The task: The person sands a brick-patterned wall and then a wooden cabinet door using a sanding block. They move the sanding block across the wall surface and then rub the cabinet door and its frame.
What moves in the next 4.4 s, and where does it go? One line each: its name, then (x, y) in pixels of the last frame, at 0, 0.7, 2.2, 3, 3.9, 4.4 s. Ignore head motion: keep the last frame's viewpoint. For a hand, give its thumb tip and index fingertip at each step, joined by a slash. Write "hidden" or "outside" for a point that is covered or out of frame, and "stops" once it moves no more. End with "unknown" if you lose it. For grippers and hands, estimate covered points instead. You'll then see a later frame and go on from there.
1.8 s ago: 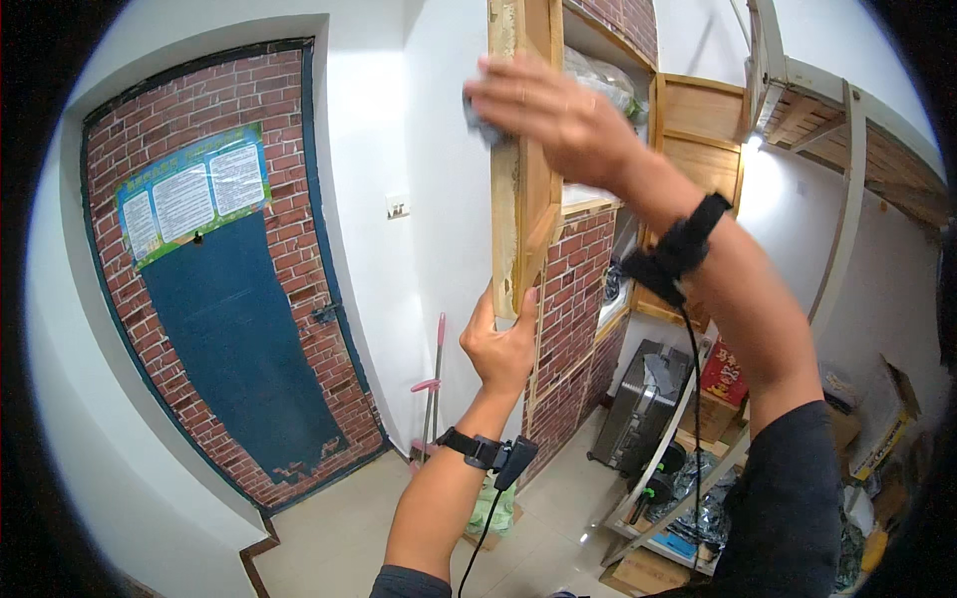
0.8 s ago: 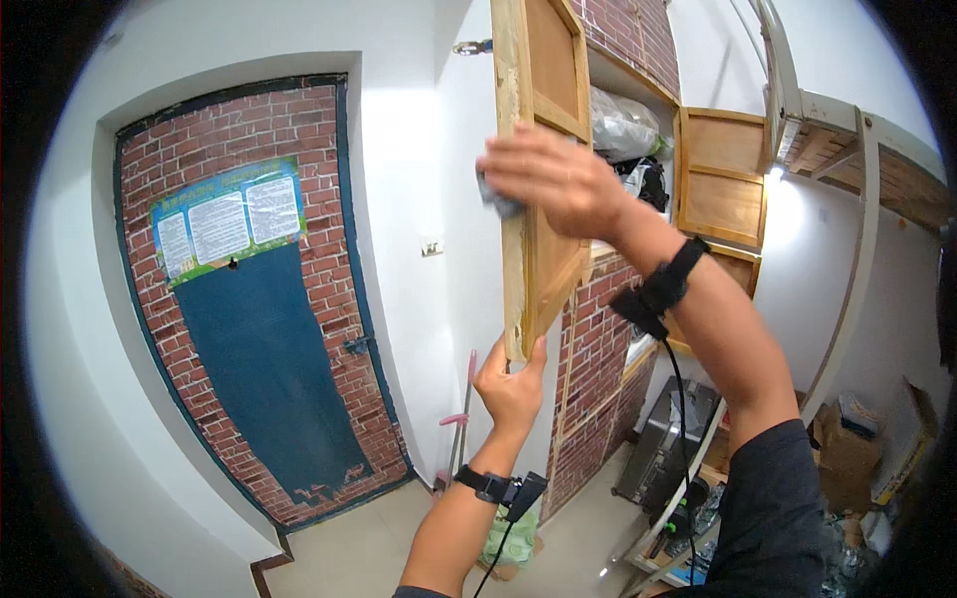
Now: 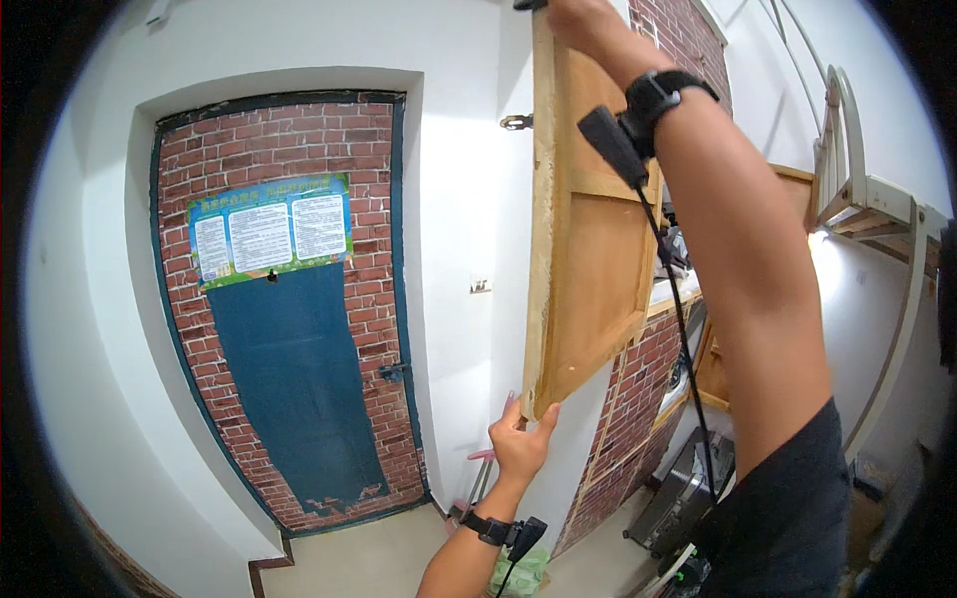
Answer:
gray cloth: (529, 4) (477, 355) (540, 342) (599, 339) (631, 334) (624, 335)
wooden cabinet door: (588, 194) (554, 209) (524, 234) (513, 242) (513, 242) (519, 248)
left hand: (554, 406)/(542, 393) (423, 310)/(457, 317) (420, 293)/(421, 290) (404, 292)/(406, 287) (407, 298)/(401, 289) (412, 296)/(406, 290)
right hand: outside (477, 378)/(458, 357) (543, 362)/(549, 335) (594, 346)/(602, 336) (624, 344)/(633, 335) (619, 344)/(624, 332)

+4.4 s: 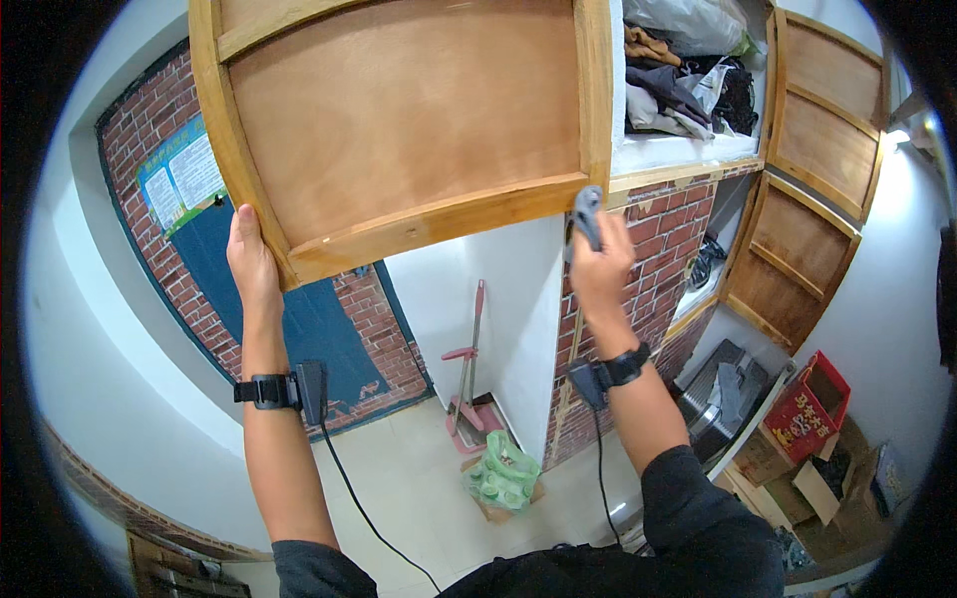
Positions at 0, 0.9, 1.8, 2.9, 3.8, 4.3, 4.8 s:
gray cloth: (586, 217) (413, 268) (292, 333) (408, 313) (432, 201) (350, 225) (567, 170)
wooden cabinet door: (404, 102) (402, 122) (387, 143) (406, 114) (407, 109) (405, 109) (402, 80)
left hand: (239, 206)/(259, 195) (239, 209)/(269, 193) (241, 216)/(282, 206) (261, 207)/(292, 198) (249, 210)/(280, 196) (244, 215)/(274, 202) (249, 218)/(277, 208)
right hand: (578, 231)/(585, 211) (406, 282)/(410, 259) (300, 333)/(291, 315) (420, 320)/(403, 286) (423, 203)/(440, 201) (365, 236)/(380, 235) (560, 178)/(573, 176)

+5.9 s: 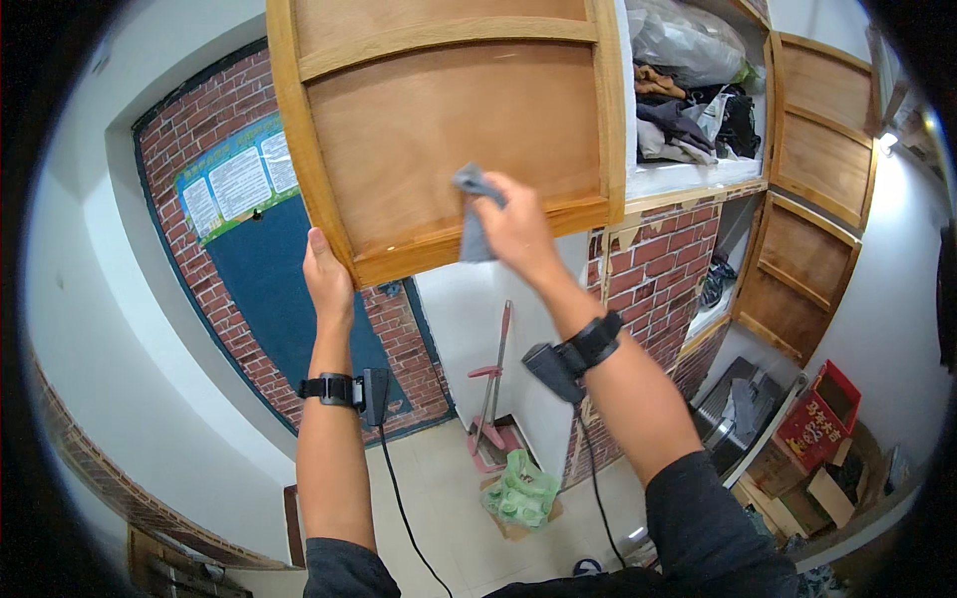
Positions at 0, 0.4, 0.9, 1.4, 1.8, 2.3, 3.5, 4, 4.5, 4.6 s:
gray cloth: (476, 202) (607, 73) (568, 58) (588, 164) (596, 157) (568, 57) (558, 53) (570, 190) (565, 67) (550, 45)
right hand: (476, 195)/(466, 186) (606, 67)/(611, 59) (580, 69)/(586, 68) (597, 181)/(597, 175) (597, 150)/(597, 146) (575, 76)/(577, 62) (568, 61)/(573, 60) (581, 200)/(586, 192) (570, 81)/(576, 81) (564, 60)/(569, 57)

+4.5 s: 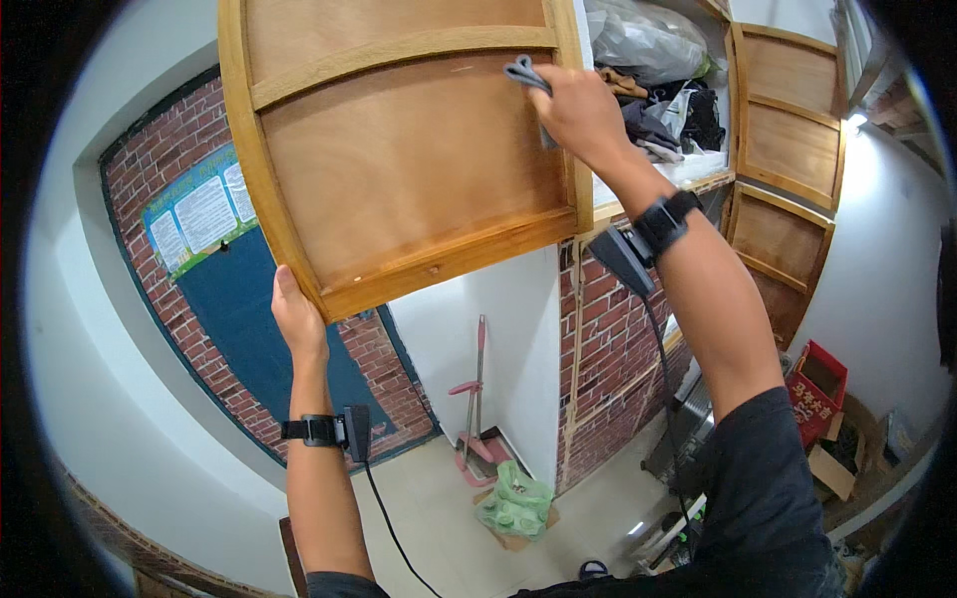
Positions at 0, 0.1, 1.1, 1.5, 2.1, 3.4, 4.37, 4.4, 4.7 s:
gray cloth: (525, 76) (508, 54) (534, 212) (513, 70) (503, 139) (467, 66) (477, 99) (471, 88) (461, 80)
right hand: (531, 90)/(536, 90) (523, 68)/(529, 65) (544, 233)/(546, 213) (516, 89)/(519, 67) (509, 164)/(514, 130) (475, 84)/(486, 56) (475, 120)/(483, 99) (471, 108)/(480, 86) (462, 105)/(475, 67)

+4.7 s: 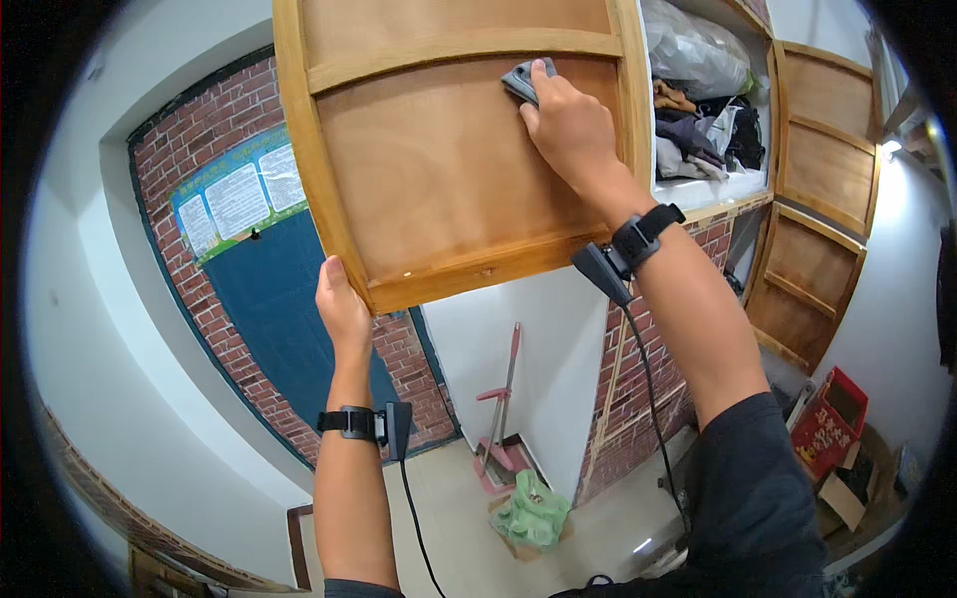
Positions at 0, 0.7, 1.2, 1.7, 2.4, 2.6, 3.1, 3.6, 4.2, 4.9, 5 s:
gray cloth: (523, 81) (530, 94) (518, 143) (524, 128) (506, 168) (517, 240) (480, 69) (477, 84) (489, 199) (500, 236) (484, 161)
right hand: (523, 106)/(538, 68) (529, 116)/(540, 95) (524, 174)/(531, 135) (521, 147)/(528, 126) (509, 198)/(515, 160) (523, 264)/(520, 232) (480, 93)/(486, 63) (476, 115)/(484, 73) (490, 212)/(495, 188) (503, 237)/(510, 217) (491, 182)/(500, 161)

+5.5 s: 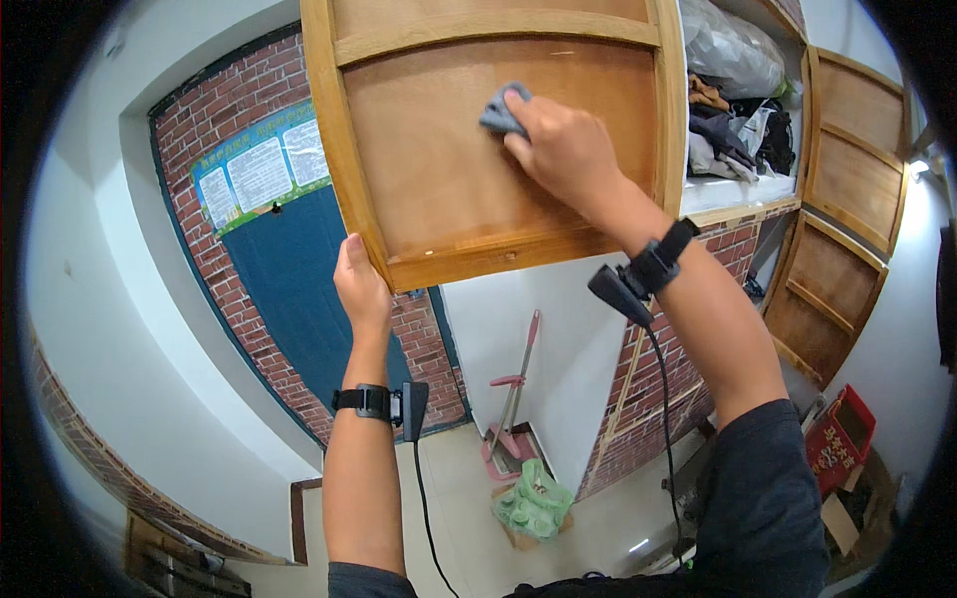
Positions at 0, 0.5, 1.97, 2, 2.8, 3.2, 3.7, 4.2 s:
gray cloth: (502, 111) (490, 124) (493, 229) (497, 217) (410, 59) (356, 79) (381, 208) (490, 225)
right hand: (507, 142)/(511, 106) (499, 149)/(502, 116) (513, 228)/(481, 204) (515, 218)/(486, 193) (419, 81)/(428, 56) (369, 107)/(375, 73) (399, 225)/(383, 207) (511, 231)/(494, 219)

